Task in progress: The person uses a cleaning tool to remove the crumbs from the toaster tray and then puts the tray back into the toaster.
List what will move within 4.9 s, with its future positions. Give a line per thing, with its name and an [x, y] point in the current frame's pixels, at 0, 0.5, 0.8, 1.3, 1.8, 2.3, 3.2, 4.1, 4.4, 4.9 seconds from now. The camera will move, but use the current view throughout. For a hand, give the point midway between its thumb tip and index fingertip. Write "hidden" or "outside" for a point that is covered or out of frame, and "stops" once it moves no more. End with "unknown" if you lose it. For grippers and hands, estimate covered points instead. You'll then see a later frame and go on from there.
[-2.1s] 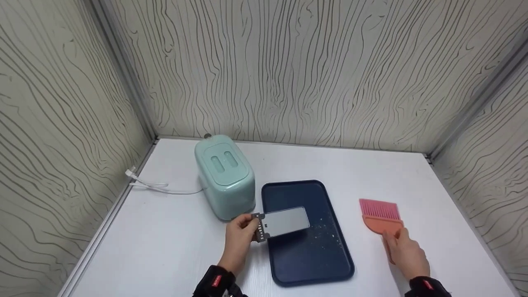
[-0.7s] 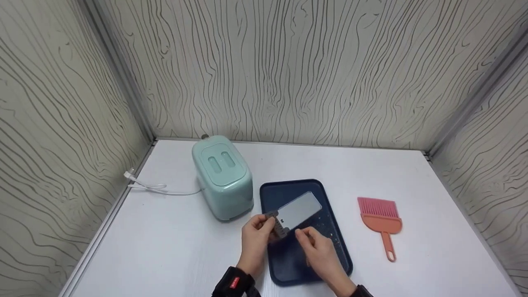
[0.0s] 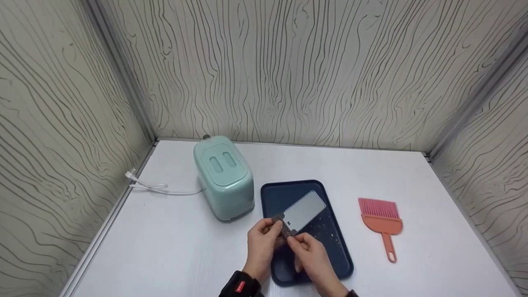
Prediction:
gray metal toaster crumb tray: [301, 214] [303, 212] [304, 211] [301, 206] [297, 207] [294, 209] [293, 212] [290, 214] [287, 215] [280, 219]
left hand: [288, 228] [289, 230] [290, 231] [296, 238] [303, 246] [305, 250] [302, 249] [241, 171] [234, 167] [227, 167]
right hand: [294, 245] [296, 246] [298, 245] [308, 240] [316, 237] [314, 238] [312, 241] [309, 241] [306, 242] [300, 246]

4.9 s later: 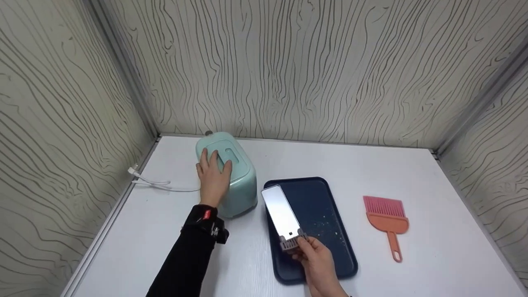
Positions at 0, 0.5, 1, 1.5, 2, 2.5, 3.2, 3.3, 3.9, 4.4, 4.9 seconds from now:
gray metal toaster crumb tray: [283, 217] [268, 230] [259, 237] [253, 238] [253, 235] stops
right hand: [303, 244] [290, 257] [281, 263] [274, 263] [273, 257] [271, 256] [274, 254] stops

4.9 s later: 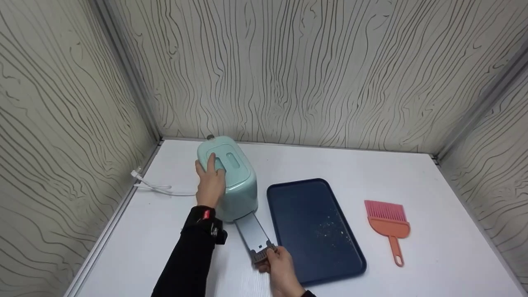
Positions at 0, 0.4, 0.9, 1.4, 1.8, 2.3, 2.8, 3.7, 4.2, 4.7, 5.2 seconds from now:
gray metal toaster crumb tray: [254, 236] [253, 233] [252, 232] [252, 231] [250, 229] [251, 229] [249, 227] [246, 224] [245, 223] stops
right hand: [274, 255] [271, 251] [270, 250] [269, 249] [268, 247] [269, 246] [264, 243] [257, 233] [254, 229] stops

